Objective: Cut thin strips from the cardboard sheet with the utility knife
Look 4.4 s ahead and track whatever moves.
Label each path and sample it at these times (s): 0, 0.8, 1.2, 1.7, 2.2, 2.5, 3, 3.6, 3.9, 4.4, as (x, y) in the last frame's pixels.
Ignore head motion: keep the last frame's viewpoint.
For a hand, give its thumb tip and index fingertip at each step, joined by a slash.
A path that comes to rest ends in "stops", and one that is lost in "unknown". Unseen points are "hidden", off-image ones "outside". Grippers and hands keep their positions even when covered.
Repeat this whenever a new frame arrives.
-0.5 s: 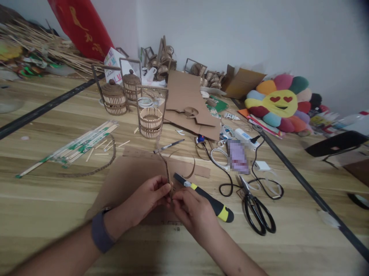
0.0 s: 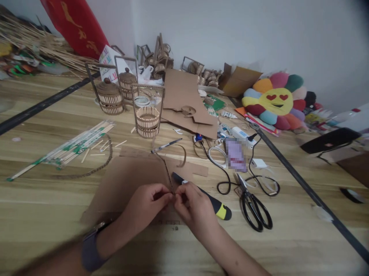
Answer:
left hand: (173, 195)/(170, 205) (167, 203)/(164, 207) (168, 204)/(163, 209) (171, 202)/(163, 208) (168, 199)/(165, 209) (167, 195)/(161, 208) (168, 197)/(167, 208) (167, 197)/(165, 210) (165, 196)/(166, 207) (168, 192)/(166, 203)
right hand: (180, 195)/(177, 200) (176, 197)/(172, 206) (178, 202)/(177, 207) (177, 200)/(177, 203) (180, 198)/(177, 205) (176, 199)/(172, 196) (179, 204)/(172, 204) (180, 198)/(178, 203) (180, 196)/(180, 201) (178, 198)/(174, 201)

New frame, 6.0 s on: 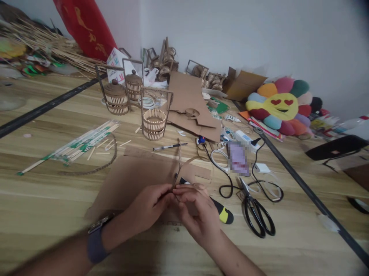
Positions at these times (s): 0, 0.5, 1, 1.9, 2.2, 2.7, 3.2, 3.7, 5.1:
left hand: (175, 194)/(175, 203) (174, 195)/(171, 207) (175, 196)/(171, 206) (167, 198)/(160, 206) (169, 195)/(165, 204) (166, 194)/(160, 201) (172, 196)/(164, 207) (176, 195)/(170, 209) (176, 194)/(169, 208)
right hand: (182, 201)/(178, 204) (185, 195)/(182, 197) (181, 197)/(177, 199) (181, 193)/(182, 197) (180, 194)/(179, 199) (177, 201)/(172, 205) (183, 193)/(184, 199) (180, 197)/(175, 195) (181, 197)/(176, 195)

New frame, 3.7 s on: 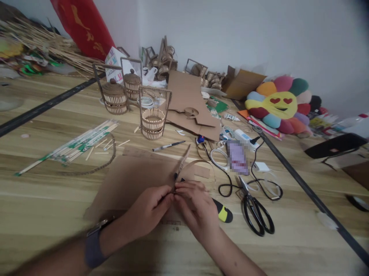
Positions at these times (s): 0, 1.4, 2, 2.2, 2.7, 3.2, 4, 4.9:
left hand: (175, 194)/(169, 209) (175, 193)/(168, 208) (176, 195)/(172, 207) (174, 193)/(174, 205) (175, 192)/(171, 204) (172, 197)/(175, 205) (177, 195)/(172, 213) (171, 192)/(171, 195)
right hand: (179, 196)/(174, 195) (179, 196)/(175, 195) (180, 200)/(176, 199) (180, 199)/(174, 198) (184, 193)/(180, 195) (187, 195)/(181, 198) (182, 188)/(180, 195) (180, 188)/(181, 179)

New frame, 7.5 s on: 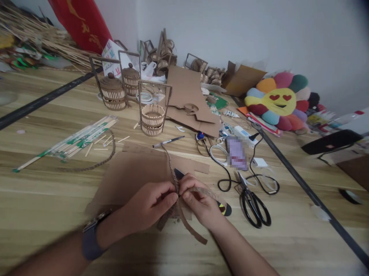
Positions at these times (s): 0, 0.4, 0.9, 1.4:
thin cardboard strip: (178, 192) (175, 189) (176, 185) (178, 178)
left hand: (178, 193)/(170, 207) (172, 189)/(167, 200) (171, 185)/(167, 200) (172, 184)/(172, 194)
right hand: (184, 192)/(180, 197) (174, 189)/(182, 200) (175, 193)/(178, 205) (182, 192)/(184, 194)

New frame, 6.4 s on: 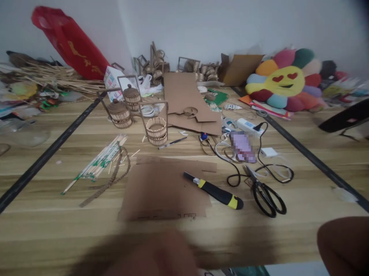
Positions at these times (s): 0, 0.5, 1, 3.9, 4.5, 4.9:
rectangular cardboard sheet: (166, 191) (166, 191) (166, 191) (167, 188) (171, 186) (180, 172)
wide straight cardboard strip: (176, 163) (176, 163) (176, 163) (196, 134) (202, 166) (193, 178)

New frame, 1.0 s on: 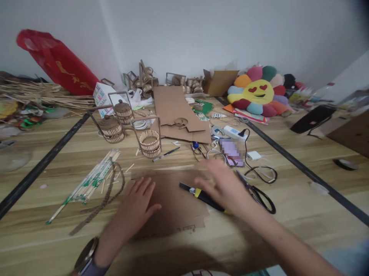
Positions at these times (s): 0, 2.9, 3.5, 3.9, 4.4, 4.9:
rectangular cardboard sheet: (167, 203) (166, 202) (169, 199) (177, 184) (178, 182) (179, 181)
wide straight cardboard strip: (171, 169) (189, 145) (197, 176) (190, 188) (181, 195) (182, 191)
left hand: (157, 204)/(156, 185) (145, 157)/(157, 156) (168, 235)/(182, 217) (163, 211)/(173, 205) (161, 209)/(166, 194) (163, 207)/(166, 192)

